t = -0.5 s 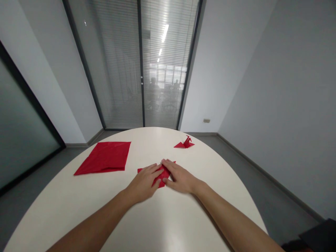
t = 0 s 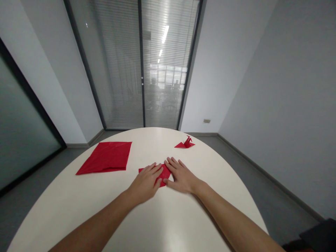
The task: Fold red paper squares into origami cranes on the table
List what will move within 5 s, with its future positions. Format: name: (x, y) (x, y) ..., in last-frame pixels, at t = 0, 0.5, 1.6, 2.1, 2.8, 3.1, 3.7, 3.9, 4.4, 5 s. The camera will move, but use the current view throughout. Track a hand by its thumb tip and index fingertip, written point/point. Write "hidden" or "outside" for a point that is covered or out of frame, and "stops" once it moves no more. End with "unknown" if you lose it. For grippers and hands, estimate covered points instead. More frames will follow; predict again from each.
partly folded red paper: (161, 174) (162, 173) (160, 170) (161, 170) (165, 168) (166, 173) (167, 177) (169, 179) (171, 181) (166, 174)
left hand: (160, 179)/(164, 169) (160, 180)/(164, 168) (160, 181)/(163, 168) (158, 179)/(162, 175) (155, 164)/(154, 160) (154, 166)/(155, 163) (154, 170)/(159, 166) (152, 172)/(159, 168) (161, 179)/(168, 178) (160, 180)/(167, 172)
right hand: (164, 182)/(165, 161) (173, 168)/(173, 157) (169, 184)/(161, 174) (169, 181)/(162, 175) (173, 159)/(169, 157) (171, 163)/(169, 164) (173, 168)/(171, 168) (174, 169)/(170, 168) (178, 172)/(168, 172) (163, 187)/(162, 165)

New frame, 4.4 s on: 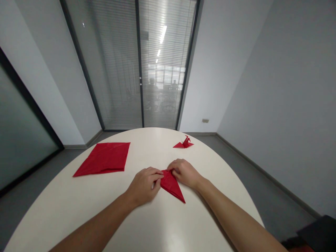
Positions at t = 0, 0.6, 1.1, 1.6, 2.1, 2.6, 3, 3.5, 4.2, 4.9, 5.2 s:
partly folded red paper: (169, 182) (164, 174) (164, 173) (164, 172) (163, 170) (160, 172) (162, 170) (159, 172) (158, 173) (161, 174) (162, 173)
left hand: (159, 180)/(166, 179) (158, 181)/(165, 172) (160, 182)/(166, 171) (161, 185)/(164, 169) (155, 179)/(160, 167) (158, 177)/(161, 169) (153, 171)/(158, 166) (150, 165)/(152, 159) (152, 170)/(155, 161) (157, 178)/(160, 165) (157, 180)/(161, 166)
right hand: (175, 172)/(166, 172) (160, 188)/(160, 165) (162, 183)/(160, 162) (159, 185)/(160, 163) (168, 178)/(162, 161) (167, 173)/(162, 173) (165, 173)/(163, 162) (166, 169)/(165, 155) (161, 180)/(156, 167) (161, 188)/(160, 165) (164, 188)/(163, 163)

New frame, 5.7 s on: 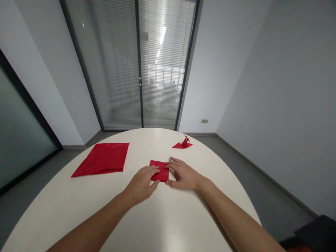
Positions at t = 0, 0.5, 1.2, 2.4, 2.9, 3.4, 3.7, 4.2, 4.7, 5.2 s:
left hand: (157, 180)/(161, 172) (156, 177)/(160, 176) (159, 184)/(164, 175) (154, 179)/(154, 165) (153, 182)/(156, 168) (155, 179)/(155, 166) (154, 179)/(156, 166) (157, 182)/(161, 169) (157, 180)/(161, 173) (157, 178)/(160, 176)
right hand: (168, 184)/(164, 168) (168, 174)/(165, 176) (167, 174)/(164, 173) (164, 177)/(160, 166) (162, 183)/(158, 168) (158, 188)/(158, 167) (163, 180)/(159, 166) (162, 186)/(160, 165) (164, 186)/(160, 166) (167, 182)/(162, 176)

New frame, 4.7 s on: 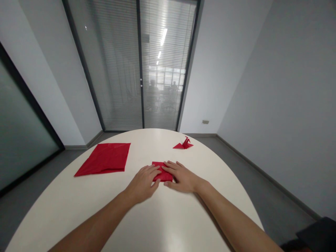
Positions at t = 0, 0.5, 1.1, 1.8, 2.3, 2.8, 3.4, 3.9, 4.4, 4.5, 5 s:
left hand: (158, 180)/(162, 172) (158, 177)/(161, 176) (155, 176)/(161, 173) (158, 179)/(164, 177) (158, 182)/(161, 185) (156, 180)/(164, 174) (158, 180)/(162, 172) (157, 179)/(159, 171) (153, 170)/(157, 165) (153, 171)/(157, 164) (151, 174)/(160, 172)
right hand: (165, 186)/(161, 167) (167, 181)/(163, 176) (167, 170)/(165, 168) (166, 173)/(162, 170) (165, 175)/(163, 169) (168, 176)/(164, 175) (165, 177)/(162, 175) (168, 174)/(165, 176) (169, 172)/(163, 170) (169, 172)/(163, 170) (169, 174)/(162, 173)

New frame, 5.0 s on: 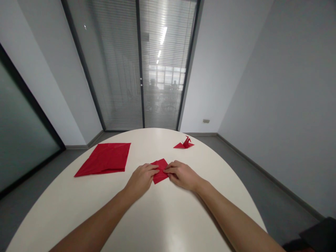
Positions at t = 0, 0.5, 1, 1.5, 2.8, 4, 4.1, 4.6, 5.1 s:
partly folded red paper: (160, 171) (161, 170) (162, 172) (163, 172) (163, 174) (164, 177) stops
left hand: (152, 174)/(160, 172) (156, 175)/(160, 172) (160, 178)/(163, 172) (161, 181)/(163, 171) (161, 178)/(163, 166) (158, 174)/(159, 172) (157, 174)/(159, 171) (154, 179)/(158, 177) (154, 172)/(156, 173)
right hand: (170, 174)/(162, 174) (173, 181)/(167, 182) (168, 177)/(162, 175) (166, 182)/(159, 169) (165, 175)/(161, 162) (172, 176)/(162, 166) (173, 177)/(162, 166) (174, 176)/(169, 175) (173, 174)/(171, 170)

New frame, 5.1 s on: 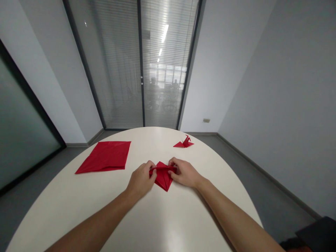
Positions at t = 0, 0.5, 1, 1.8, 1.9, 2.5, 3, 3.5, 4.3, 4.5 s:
partly folded red paper: (163, 176) (164, 176) (164, 179) (167, 179) (167, 179) (167, 180) (167, 179) (165, 178) (162, 183) (161, 183)
left hand: (153, 170)/(155, 170) (153, 167)/(154, 168) (155, 169)/(156, 169) (158, 168)/(160, 171) (159, 168)/(161, 171) (159, 168)/(162, 172) (157, 173)/(160, 170) (157, 171)/(158, 166) (155, 163)/(155, 164) (154, 163)/(154, 163)
right hand: (172, 172)/(170, 168) (168, 166)/(169, 168) (164, 167)/(166, 165) (166, 161)/(168, 165) (167, 160)/(167, 164) (167, 159)/(167, 163) (167, 162)/(165, 159) (170, 167)/(166, 162) (168, 165)/(162, 164) (170, 174)/(160, 167)

